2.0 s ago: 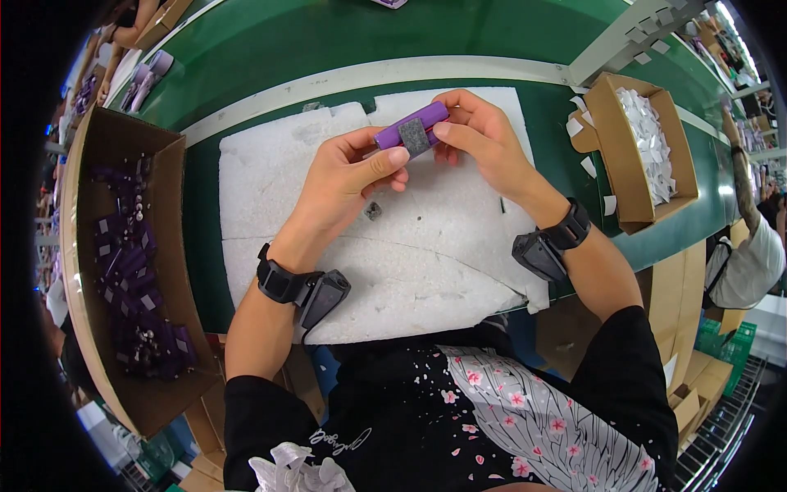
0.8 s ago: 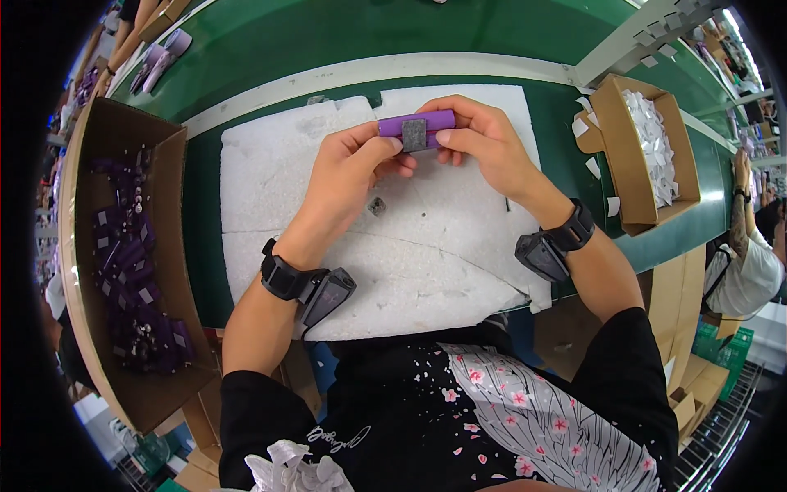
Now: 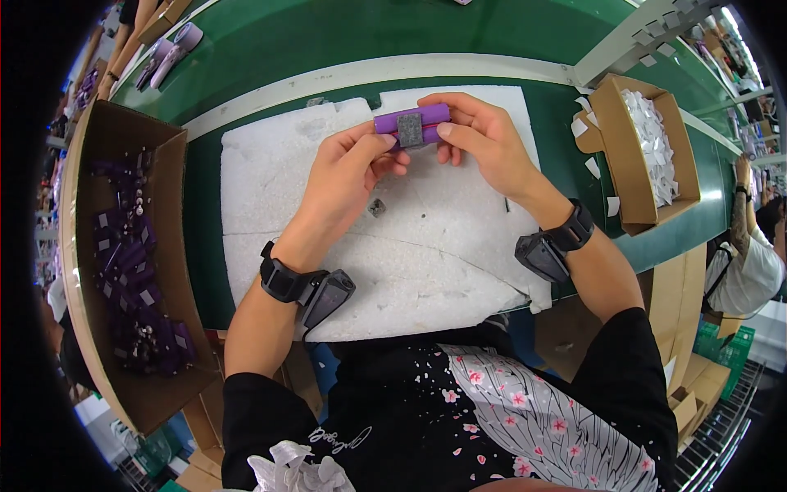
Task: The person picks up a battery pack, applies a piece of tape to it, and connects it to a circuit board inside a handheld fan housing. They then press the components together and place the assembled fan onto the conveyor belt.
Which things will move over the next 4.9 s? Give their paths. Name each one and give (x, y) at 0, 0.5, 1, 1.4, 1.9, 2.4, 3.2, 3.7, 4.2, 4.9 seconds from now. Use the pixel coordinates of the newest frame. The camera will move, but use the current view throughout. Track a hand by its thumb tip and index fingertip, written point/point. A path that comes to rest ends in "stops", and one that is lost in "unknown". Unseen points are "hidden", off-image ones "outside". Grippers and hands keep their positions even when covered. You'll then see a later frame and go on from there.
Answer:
purple battery pack with gray foam tape: (412, 127) (410, 124) (412, 126) (416, 124) (420, 124) (417, 120) (420, 135) (424, 150) (424, 146) (420, 142)
left hand: (388, 139)/(407, 128) (386, 136)/(405, 127) (388, 142)/(407, 132) (401, 140)/(410, 129) (398, 140)/(411, 131) (395, 140)/(410, 131) (398, 146)/(414, 138) (404, 164)/(421, 154) (404, 158)/(420, 148) (398, 153)/(416, 143)
right hand: (445, 127)/(420, 107) (445, 122)/(420, 103) (449, 123)/(422, 106) (450, 115)/(426, 99) (452, 114)/(432, 96) (451, 111)/(431, 94) (438, 141)/(423, 114) (445, 157)/(427, 130) (458, 141)/(431, 122) (452, 139)/(429, 116)

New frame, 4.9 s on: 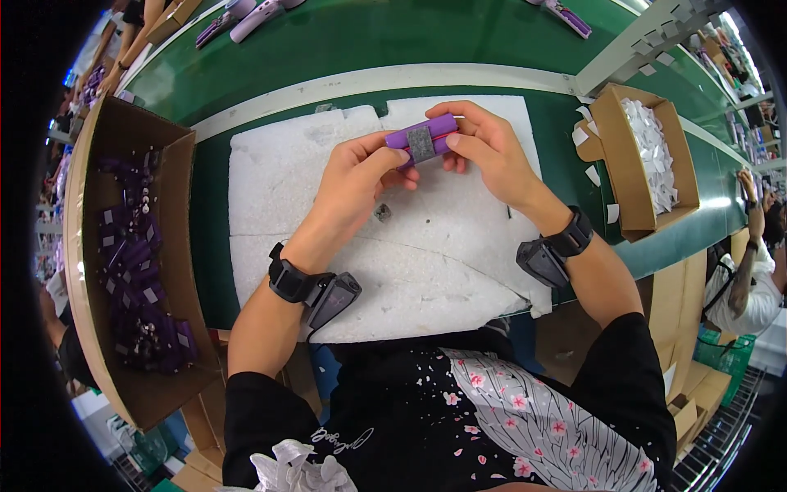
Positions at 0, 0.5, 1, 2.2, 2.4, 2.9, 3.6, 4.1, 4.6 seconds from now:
purple battery pack with gray foam tape: (422, 141) (423, 142) (423, 140) (430, 165) (430, 164) (430, 165) (426, 159) (417, 150) (421, 152)
left hand: (401, 152)/(418, 143) (404, 153)/(419, 144) (400, 152)/(418, 142) (409, 179)/(423, 169) (410, 179)/(424, 170) (412, 180)/(425, 168) (413, 172)/(424, 162) (405, 160)/(415, 147) (408, 164)/(419, 149)
right hand: (452, 138)/(430, 117) (456, 135)/(431, 119) (456, 135)/(433, 117) (445, 145)/(427, 129) (442, 155)/(425, 132) (442, 159)/(425, 133) (441, 153)/(425, 128) (444, 146)/(428, 122) (440, 155)/(423, 129)

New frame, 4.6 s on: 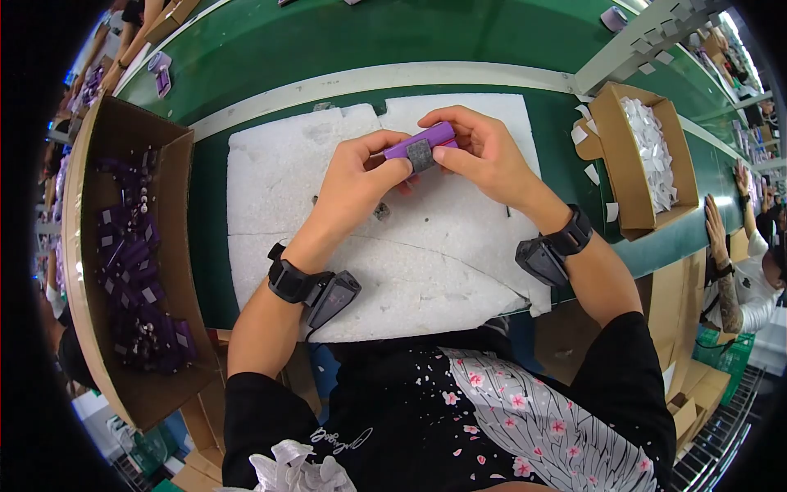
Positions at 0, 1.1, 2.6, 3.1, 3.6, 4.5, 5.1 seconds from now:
right hand: (440, 154)/(422, 127) (456, 148)/(426, 125) (451, 147)/(426, 124) (447, 147)/(425, 125) unknown

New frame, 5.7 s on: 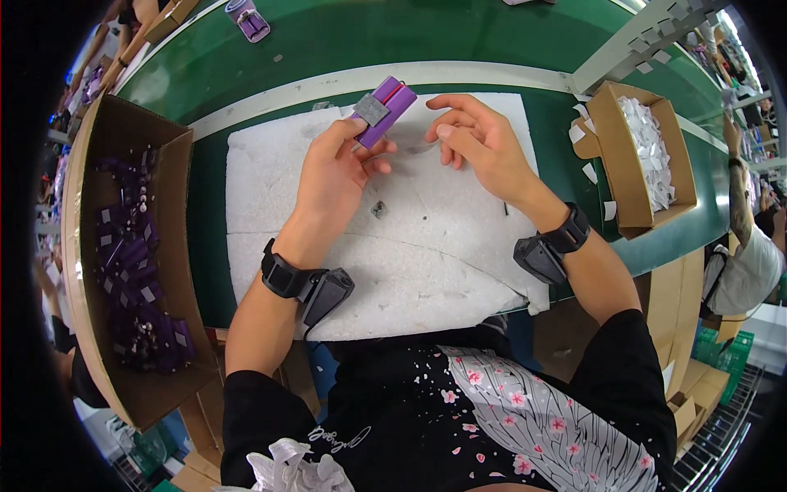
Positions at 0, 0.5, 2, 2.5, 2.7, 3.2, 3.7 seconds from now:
purple battery pack with gray foam tape: (380, 112) (364, 110) (364, 128) (372, 121) (373, 118) (379, 115) (382, 118)
left hand: (360, 123)/(380, 117) (341, 120)/(376, 114) (351, 152)/(376, 122) (353, 141)/(382, 115) (353, 134)/(384, 113) (355, 132)/(389, 110) (361, 132)/(394, 112)

